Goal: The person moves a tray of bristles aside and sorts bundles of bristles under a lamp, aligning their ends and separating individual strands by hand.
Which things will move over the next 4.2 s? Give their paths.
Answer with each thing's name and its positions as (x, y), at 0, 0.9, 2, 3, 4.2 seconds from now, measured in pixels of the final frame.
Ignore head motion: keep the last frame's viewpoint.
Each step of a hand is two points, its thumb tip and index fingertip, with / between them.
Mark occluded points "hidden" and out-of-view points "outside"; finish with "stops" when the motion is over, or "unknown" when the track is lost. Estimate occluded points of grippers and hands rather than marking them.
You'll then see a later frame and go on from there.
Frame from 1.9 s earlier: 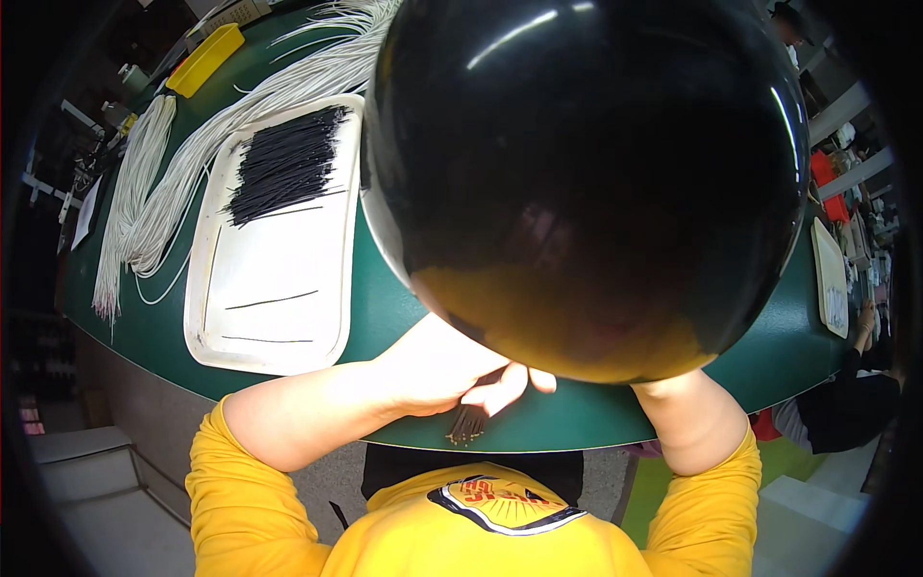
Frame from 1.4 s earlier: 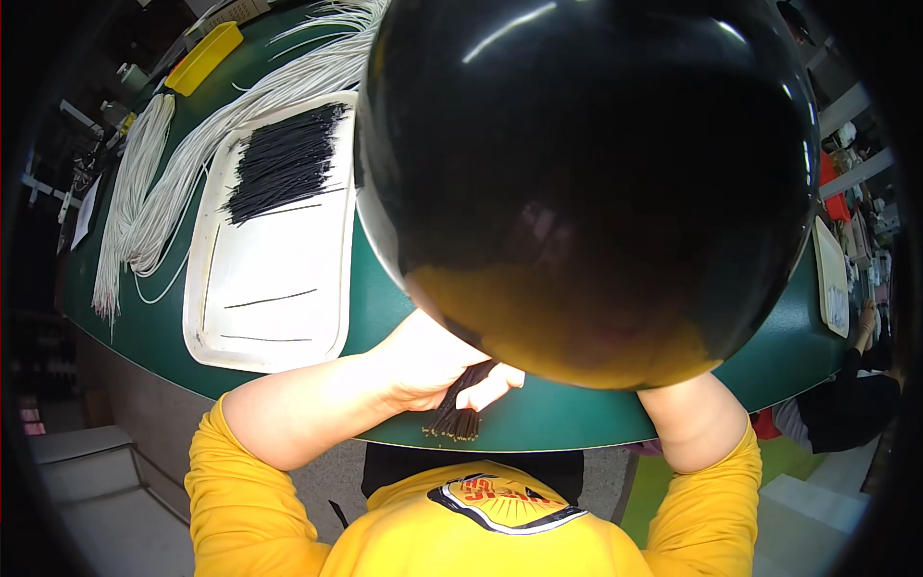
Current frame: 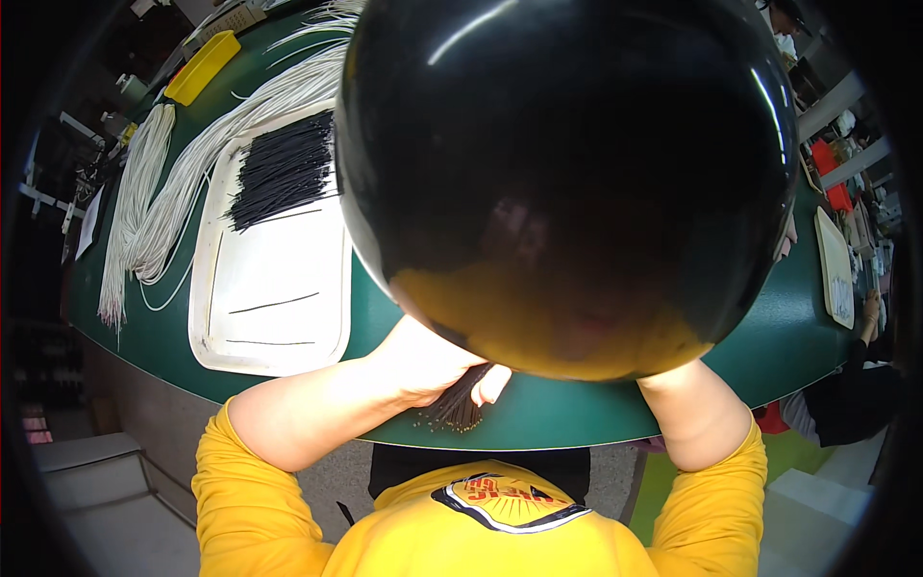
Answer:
left hand: (519, 334)/(526, 325) (511, 325)/(524, 325) (517, 322)/(529, 329) (528, 355)/(541, 357) (502, 322)/(513, 319)
right hand: (549, 296)/(545, 227) (588, 288)/(587, 229) (569, 303)/(558, 279) (559, 306)/(546, 236) (599, 283)/(587, 241)

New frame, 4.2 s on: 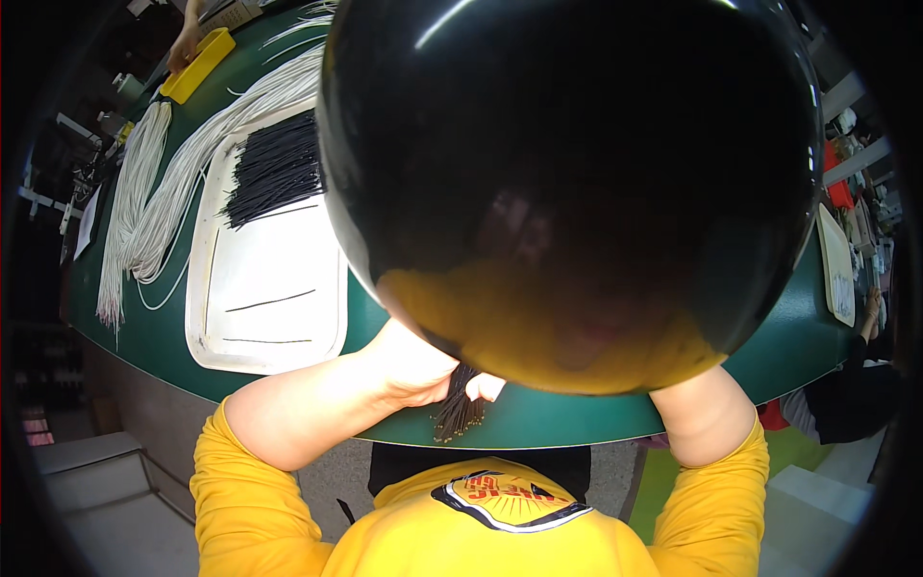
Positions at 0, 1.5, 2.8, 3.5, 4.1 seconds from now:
large bundle of black bristles: (460, 389) (457, 395) (455, 404) (454, 413) (453, 414)
left hand: (498, 317)/(509, 314) (502, 289)/(502, 290) (498, 309)/(495, 304) (476, 305)/(481, 301) (495, 308)/(502, 303)
right hand: (596, 276)/(583, 234) (556, 314)/(543, 245) (552, 305)/(546, 259) (548, 282)/(539, 273) (546, 305)/(546, 309)

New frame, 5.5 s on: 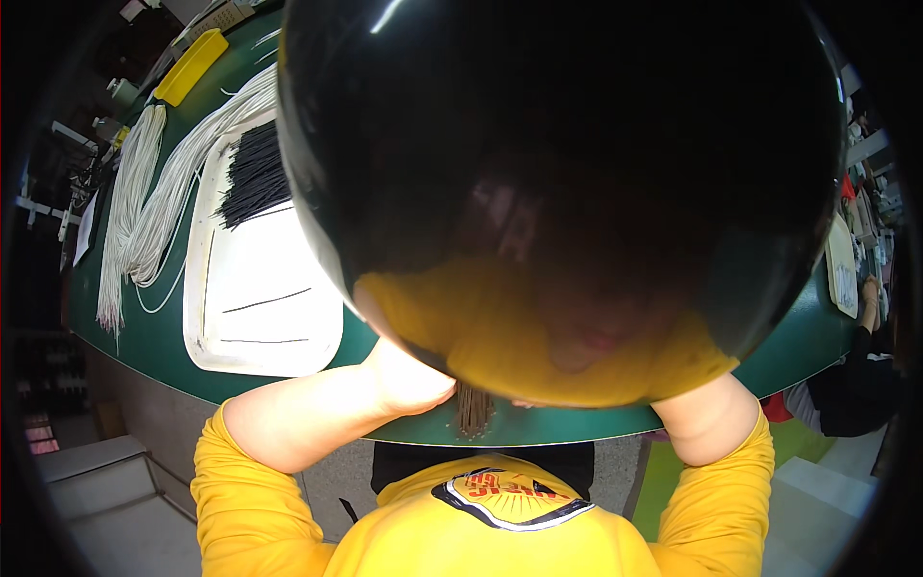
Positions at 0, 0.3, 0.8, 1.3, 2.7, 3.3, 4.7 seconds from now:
large bundle of black bristles: (473, 402) (483, 464) (521, 494) (469, 349) (475, 380) (477, 387) (464, 407)
small bundle of black bristles: hidden hidden (582, 386) (560, 345) hidden hidden hidden
left hand: (503, 320)/(520, 311) (534, 465)/(547, 446) (536, 499)/(559, 484) (507, 297)/(534, 324) (508, 326)/(527, 335) (522, 330)/(537, 314) (528, 322)/(526, 356)
right hand: (557, 289)/(545, 290) (675, 245)/(649, 188) (534, 335)/(499, 341) (552, 295)/(536, 235) (578, 310)/(578, 231) (554, 313)/(552, 231) (546, 275)/(540, 224)

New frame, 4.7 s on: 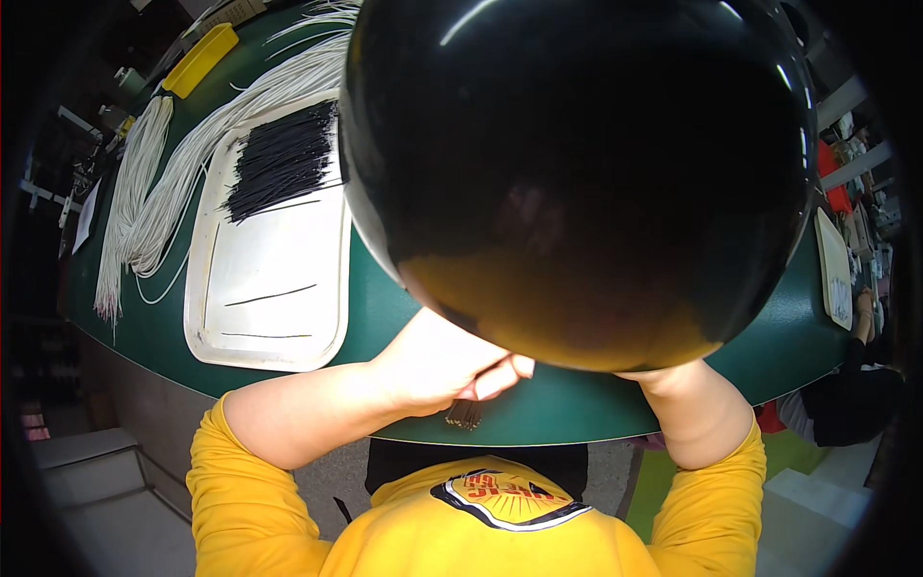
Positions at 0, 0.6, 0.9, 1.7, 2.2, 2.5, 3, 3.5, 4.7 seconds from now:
large bundle of black bristles: (466, 407) (465, 397) (468, 396) (468, 392) (474, 383) (475, 382) (475, 382) (470, 413) (473, 383)
left hand: (530, 324)/(528, 358) (529, 340)/(528, 346) (527, 340)/(529, 348) (519, 340)/(526, 351) (513, 329)/(527, 342) (508, 337)/(526, 340) (514, 332)/(527, 340) (538, 334)/(543, 368) (522, 332)/(527, 355)
right hand: (550, 280)/(546, 230) (560, 293)/(554, 253) (588, 258)/(574, 262) (608, 258)/(576, 254) (605, 253)/(569, 268) (562, 295)/(550, 286) (567, 275)/(554, 295) (559, 302)/(557, 319) (593, 255)/(565, 239)

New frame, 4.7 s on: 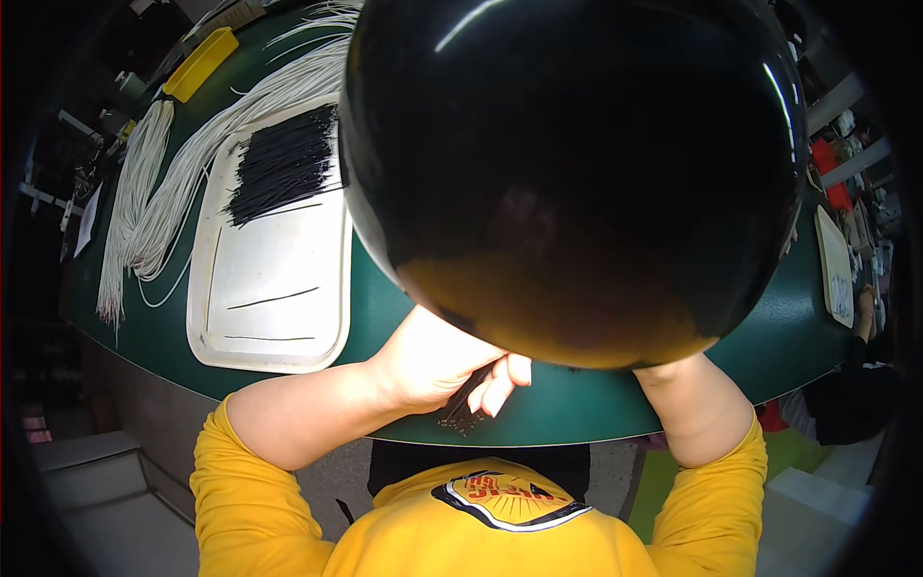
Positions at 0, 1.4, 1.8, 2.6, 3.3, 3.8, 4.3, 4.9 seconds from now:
large bundle of black bristles: (472, 382) (475, 380) (470, 381) (486, 387) (484, 339) (473, 364) (471, 370) (474, 372)
left hand: (519, 332)/(525, 354) (510, 324)/(529, 339) (510, 319)/(526, 335) (513, 322)/(546, 333) (543, 345)/(555, 379) (524, 319)/(529, 344) (521, 327)/(526, 348) (513, 322)/(528, 349)
right hand: (588, 255)/(560, 239) (562, 287)/(562, 255) (573, 282)/(588, 281) (550, 304)/(540, 284) (557, 327)/(548, 289) (566, 257)/(551, 258) (597, 246)/(575, 255) (604, 249)/(568, 254)

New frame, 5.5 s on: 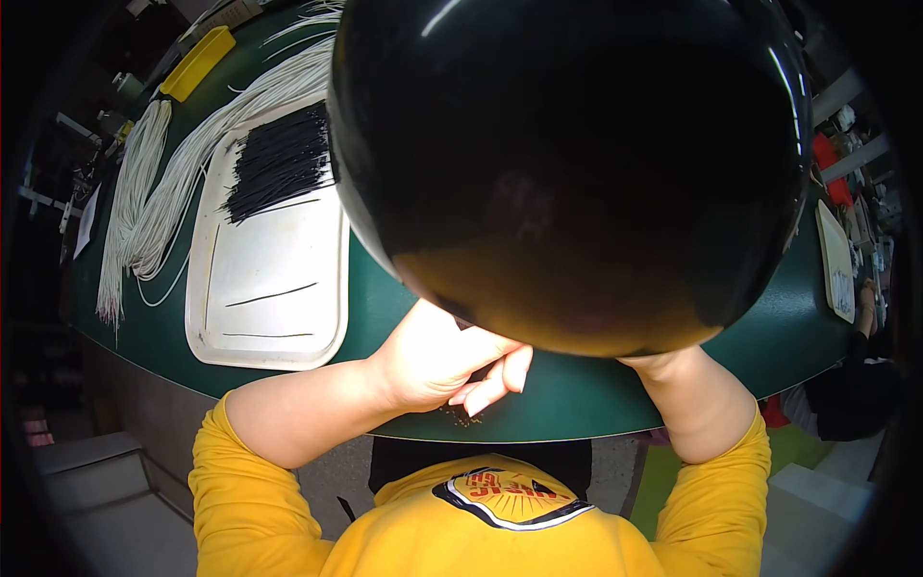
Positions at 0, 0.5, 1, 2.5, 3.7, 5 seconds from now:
large bundle of black bristles: (476, 366) (473, 369) (471, 369) (462, 348) (466, 370) (472, 366)
right hand: (546, 296)/(539, 286) (552, 299)/(537, 278) (604, 231)/(589, 271) (546, 294)/(536, 255) (622, 243)/(592, 266) (678, 138)/(666, 153)

